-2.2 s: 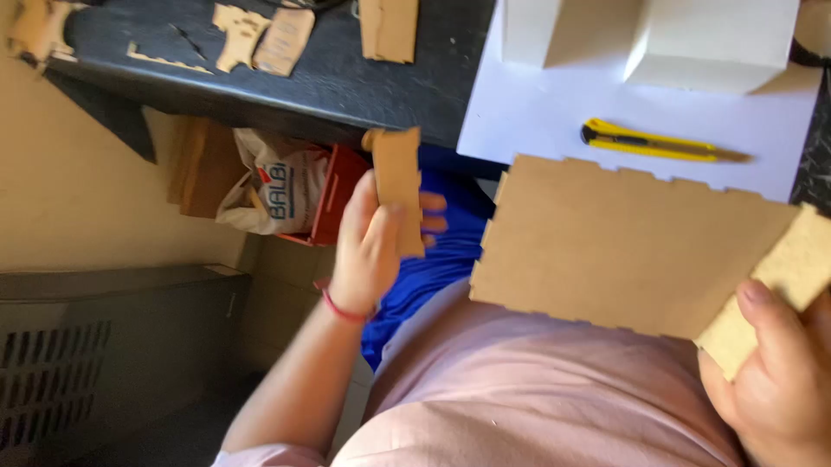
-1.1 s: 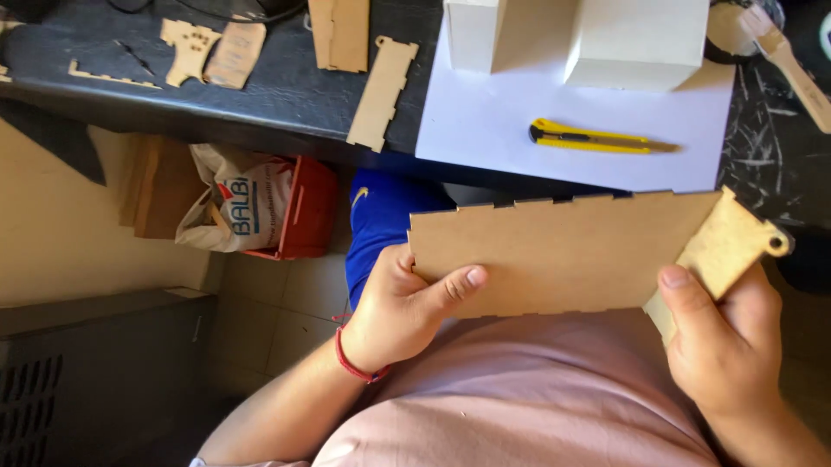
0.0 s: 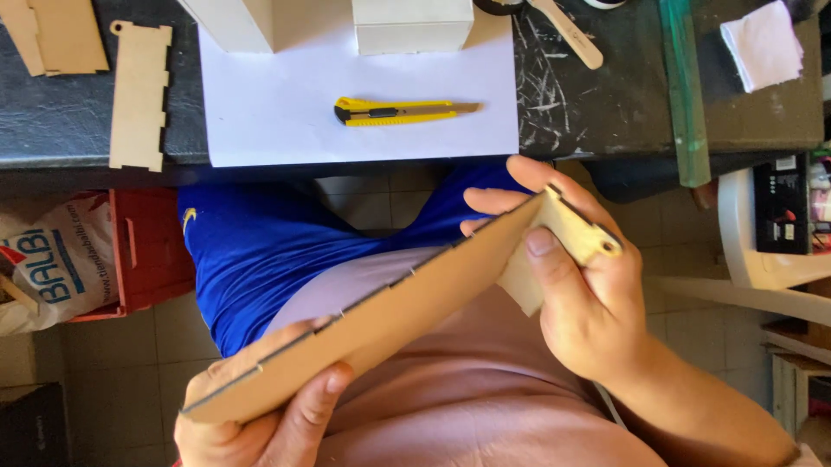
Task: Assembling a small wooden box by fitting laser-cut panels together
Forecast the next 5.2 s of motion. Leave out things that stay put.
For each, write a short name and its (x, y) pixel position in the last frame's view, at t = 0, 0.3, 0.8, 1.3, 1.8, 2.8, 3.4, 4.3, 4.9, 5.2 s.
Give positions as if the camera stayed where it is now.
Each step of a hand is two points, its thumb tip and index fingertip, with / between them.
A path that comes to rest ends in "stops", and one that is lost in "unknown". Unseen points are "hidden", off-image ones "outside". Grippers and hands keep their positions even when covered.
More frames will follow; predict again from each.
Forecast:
large notched wooden panel: (377, 318) (383, 306) (372, 265) (376, 263) (398, 275) (367, 221) (256, 248) (96, 316) (109, 313) (103, 320)
small wooden side panel with hinge hole: (558, 246) (557, 237) (538, 215) (556, 217) (560, 227) (545, 173) (267, 203) (85, 352) (124, 343) (126, 351)
left hand: (341, 369)/(304, 327) (352, 361)/(316, 328) (325, 306)/(298, 273) (330, 309)/(307, 284) (362, 322)/(336, 317) (302, 278)/(291, 237) (267, 242)/(310, 250) (107, 359)/(96, 347) (134, 349)/(143, 334) (124, 355)/(138, 337)
right hand: (538, 235)/(516, 168) (534, 223)/(523, 151) (555, 251)/(568, 220) (577, 250)/(520, 224) (621, 208)/(606, 149) (613, 202)/(489, 122) (301, 242)/(285, 208) (150, 325)/(98, 308) (176, 325)/(122, 305) (188, 326)/(128, 313)

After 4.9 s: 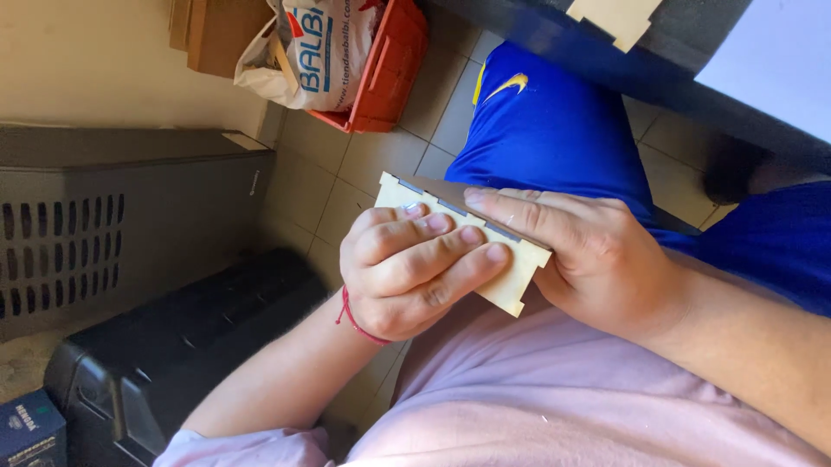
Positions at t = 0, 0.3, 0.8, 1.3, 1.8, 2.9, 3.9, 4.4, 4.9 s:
large notched wooden panel: (461, 201) (460, 209) (521, 235) (537, 211) (543, 215) (490, 219) (480, 224) (487, 221) (497, 224)
small wooden side panel with hinge hole: (461, 244) (464, 257) (529, 304) (482, 305) (497, 314) (503, 282) (514, 289) (506, 291) (500, 302)
left hand: (472, 260)/(495, 254) (477, 273)/(502, 264) (556, 332)/(594, 327) (511, 417)/(556, 351) (589, 376)/(586, 372) (496, 267)/(522, 301) (489, 336)/(483, 242) (463, 322)/(477, 245) (430, 265)/(483, 263)
right hand: (503, 247)/(476, 200) (512, 255)/(480, 213) (557, 305)/(534, 246) (556, 298)/(506, 243) (565, 322)/(521, 263) (534, 348)/(540, 276) (538, 254)/(509, 193) (553, 244)/(555, 264) (553, 250)/(554, 283)

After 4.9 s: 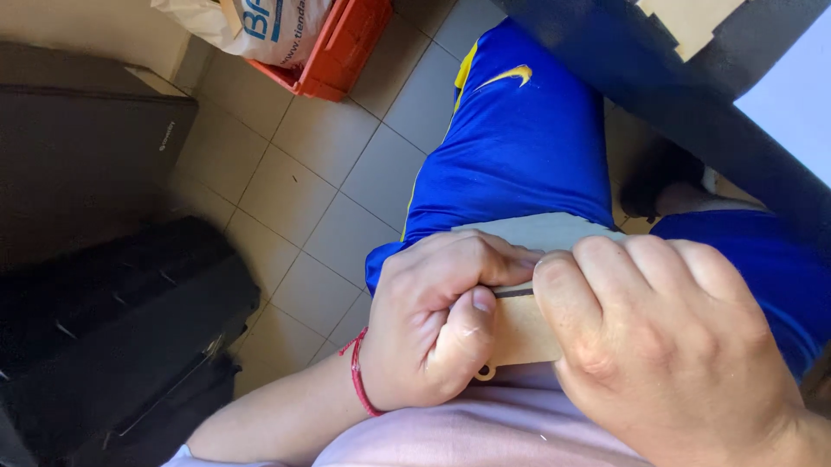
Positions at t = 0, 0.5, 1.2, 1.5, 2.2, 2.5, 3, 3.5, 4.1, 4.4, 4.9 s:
large notched wooden panel: (539, 240) (549, 242) (523, 249) (524, 245) (500, 245) (664, 267) (709, 323) (771, 389) (805, 415) (753, 403) (742, 416)
small wooden side panel with hinge hole: (539, 327) (533, 339) (529, 336) (526, 333) (604, 293) outside outside outside outside outside outside
left hand: (486, 287)/(530, 284) (484, 293)/(535, 293) (516, 395)/(492, 283) (512, 383)/(491, 280) (499, 319)/(482, 201) (484, 300)/(502, 199) (595, 298)/(627, 241) (678, 333)/(684, 276) (667, 373)/(659, 328) (649, 398)/(619, 377) (633, 411)/(601, 364)
right hand: (585, 271)/(581, 305) (595, 296)/(581, 316) (587, 283)/(576, 300) (583, 288)/(575, 304) (585, 278)/(605, 255) outside outside outside outside outside outside

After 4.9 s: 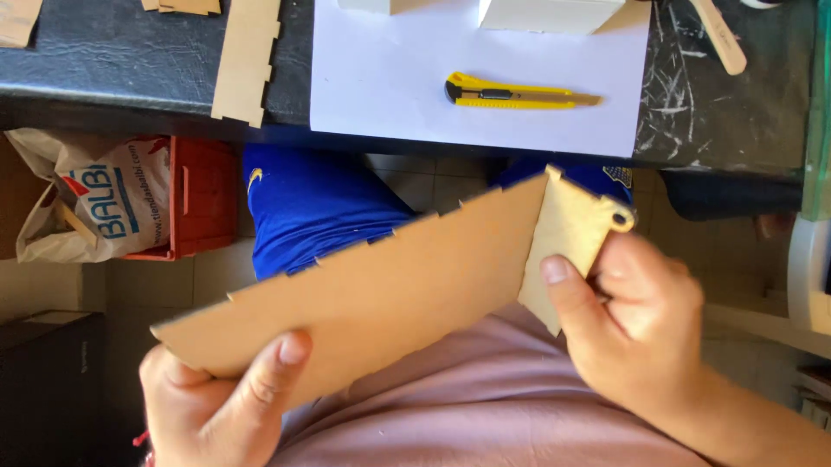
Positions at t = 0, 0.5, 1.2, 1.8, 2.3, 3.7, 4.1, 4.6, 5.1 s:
large notched wooden panel: (377, 298) (397, 296) (344, 287) (359, 302) (368, 301) (397, 308) (401, 308) (408, 325) (400, 320)
small wooden side panel with hinge hole: (567, 246) (616, 252) (670, 302) (618, 273) (610, 263) (620, 264) (614, 261) (605, 260) (597, 257)
left hand: (297, 338)/(290, 321) (305, 346)/(292, 309) (215, 319)/(215, 284) (249, 329)/(246, 290) (268, 332)/(258, 290) (326, 343)/(316, 309) (336, 357)/(326, 336) (355, 373)/(343, 342) (340, 364)/(315, 335)
right hand: (555, 265)/(583, 291) (587, 253)/(579, 251) (671, 291)/(624, 236) (606, 261)/(586, 216) (596, 259)/(598, 204) (679, 237)/(619, 191) (724, 236)/(556, 162) (701, 236)/(681, 187) (696, 230)/(694, 169)

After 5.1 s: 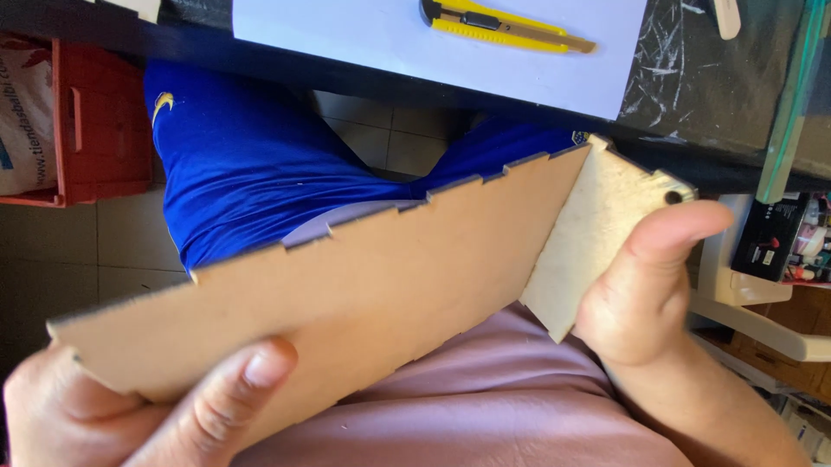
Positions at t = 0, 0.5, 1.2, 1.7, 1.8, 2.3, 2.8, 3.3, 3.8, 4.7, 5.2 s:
large notched wooden panel: (357, 298) (420, 310) (503, 343) (399, 255) (394, 246) (370, 231) (362, 230) (427, 280) (426, 264) (378, 237) (346, 215)
small wooden side panel with hinge hole: (600, 233) (649, 227) (698, 269) (661, 211) (650, 216) (593, 195) (568, 196) (664, 219) (645, 228) (560, 235) (494, 217)
left hand: (277, 350)/(244, 313) (346, 368)/(357, 318) (344, 428)/(391, 371) (289, 303)/(282, 292) (273, 290)/(262, 274) (246, 261)/(254, 241) (254, 267)/(262, 238) (310, 317)/(301, 323) (320, 295)/(334, 280) (304, 218)/(320, 156) unknown
right hand: (721, 209)/(692, 142) outside/(591, 129) outside/(626, 226) outside/(611, 77) (815, 257)/(593, 112) (583, 265)/(563, 282) (543, 270)/(532, 178) (684, 220)/(633, 112) (631, 231)/(631, 108) outside outside

